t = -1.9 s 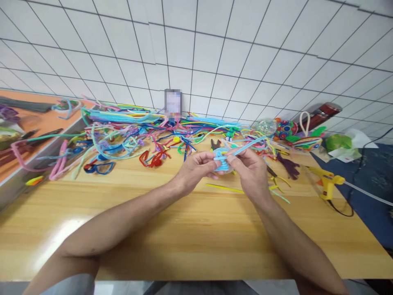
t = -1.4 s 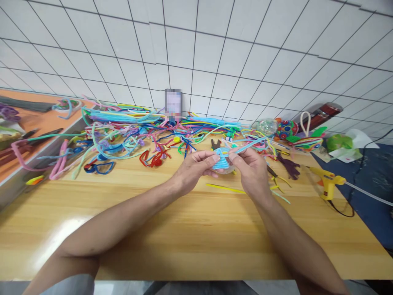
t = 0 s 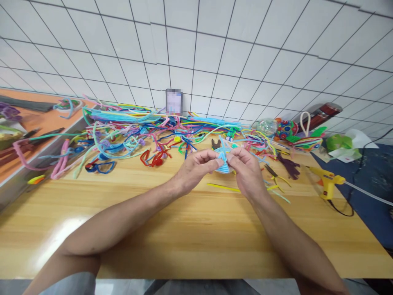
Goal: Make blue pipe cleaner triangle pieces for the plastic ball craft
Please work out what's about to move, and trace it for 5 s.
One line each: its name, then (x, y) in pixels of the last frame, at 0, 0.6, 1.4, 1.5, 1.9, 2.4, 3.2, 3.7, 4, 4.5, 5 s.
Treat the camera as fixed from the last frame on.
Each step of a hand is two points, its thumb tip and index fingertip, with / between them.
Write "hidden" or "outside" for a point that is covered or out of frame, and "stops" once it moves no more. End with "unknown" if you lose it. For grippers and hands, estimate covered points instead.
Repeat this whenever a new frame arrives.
left hand: (228, 163)/(223, 164) (228, 164)/(220, 160) (224, 161)/(219, 157) (225, 162)/(219, 157) (226, 163)/(219, 159) (224, 160)/(218, 156) (227, 164)/(222, 164) (221, 162)/(217, 167) (221, 163)/(217, 168) (218, 167)/(215, 171) (215, 167)/(215, 171)
right hand: (225, 154)/(228, 160) (225, 159)/(220, 158) (221, 160)/(219, 154) (222, 160)/(218, 154) (222, 161)/(216, 159) (220, 161)/(219, 158) (225, 159)/(222, 159) (223, 161)/(215, 157) (222, 161)/(214, 158) (219, 162)/(213, 162) (222, 158)/(221, 162)

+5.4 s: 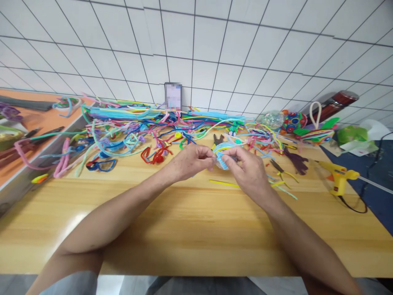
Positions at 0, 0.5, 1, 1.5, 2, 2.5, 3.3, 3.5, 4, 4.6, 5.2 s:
light blue pipe cleaner triangle: (222, 161) (219, 158) (227, 161) (224, 161) (225, 160) (223, 159) (221, 158) (220, 158) (225, 159) (221, 151) (216, 153)
left hand: (215, 164)/(213, 168) (215, 162)/(210, 169) (223, 161)/(222, 160) (225, 162)/(217, 161) (225, 159)/(220, 159) (226, 161)/(218, 162) (224, 155)/(217, 159) (224, 156)/(219, 158) (230, 164)/(223, 159) (217, 155)/(216, 156) (222, 156)/(223, 155)
right hand: (224, 157)/(222, 159) (220, 159)/(219, 161) (225, 152)/(225, 155) (220, 155)/(223, 159) (224, 153)/(225, 158) (224, 155)/(226, 161) (223, 157)/(223, 155) (222, 157)/(222, 156) (225, 150)/(227, 154) (223, 155)/(227, 147) (225, 156)/(224, 160)

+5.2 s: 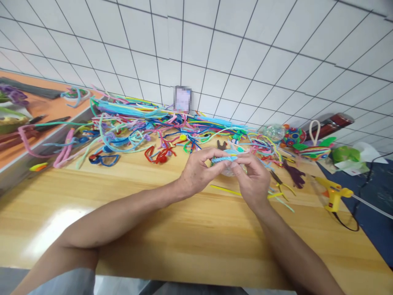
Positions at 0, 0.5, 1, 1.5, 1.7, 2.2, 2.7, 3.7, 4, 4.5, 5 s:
light blue pipe cleaner triangle: (223, 159) (225, 157) (226, 161) (225, 160) (224, 159) (225, 161) (223, 165) (223, 163) (222, 161) (223, 167) (220, 159)
left hand: (230, 162)/(231, 161) (234, 160)/(230, 157) (233, 154)/(229, 160) (233, 156)/(228, 157) (231, 152)/(225, 154) (232, 157)/(226, 159) (233, 161)/(227, 161) (234, 170)/(229, 163) (234, 170)/(226, 165) (230, 172)/(227, 172) (232, 160)/(225, 158)
right hand: (231, 162)/(231, 166) (230, 162)/(231, 164) (229, 161)/(229, 159) (227, 162)/(228, 158) (229, 161)/(228, 160) (233, 162)/(230, 164) (230, 164)/(227, 163) (231, 164)/(229, 158) (232, 164)/(230, 156) (232, 162)/(232, 167) (234, 166)/(227, 165)

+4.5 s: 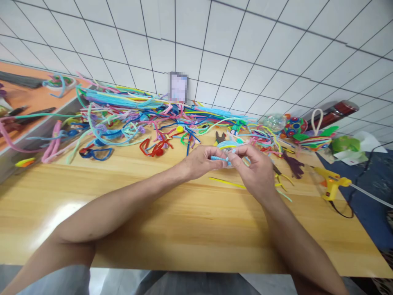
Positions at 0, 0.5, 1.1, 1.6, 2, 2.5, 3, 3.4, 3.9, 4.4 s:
light blue pipe cleaner triangle: (221, 159) (218, 150) (220, 152) (222, 153) (225, 156) (235, 180) (238, 187) (234, 190) (230, 191) (231, 193)
left hand: (229, 164)/(225, 164) (230, 152)/(223, 149) (231, 147)/(224, 150) (229, 144)/(223, 147) (231, 149)/(224, 152) (243, 179)/(233, 176) (241, 182)/(234, 181) (236, 185)/(229, 184) (232, 189)/(226, 187) (232, 192)/(226, 190)
right hand: (230, 154)/(231, 158) (233, 157)/(226, 157) (233, 156)/(225, 156) (224, 156)/(230, 149) (228, 155)/(227, 154) (238, 173)/(237, 170) (239, 176)/(237, 178) (235, 179)/(233, 181) (229, 181)/(228, 183) (226, 182)/(228, 177)

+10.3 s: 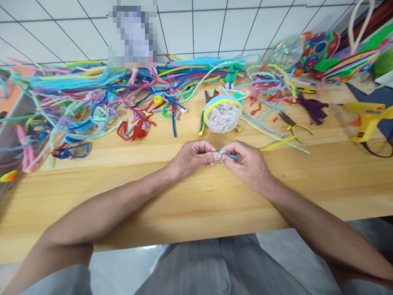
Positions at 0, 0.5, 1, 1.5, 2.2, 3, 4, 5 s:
light blue pipe cleaner triangle: (227, 155) (226, 155) (224, 160) (220, 158) (219, 159) (218, 154) (216, 157) (221, 159)
left hand: (226, 158)/(216, 157) (224, 156)/(218, 156) (224, 152)/(221, 155) (224, 156)/(220, 154) (224, 157)/(222, 160) (225, 154)/(220, 156) (224, 154)/(216, 152) (223, 164)/(233, 160)

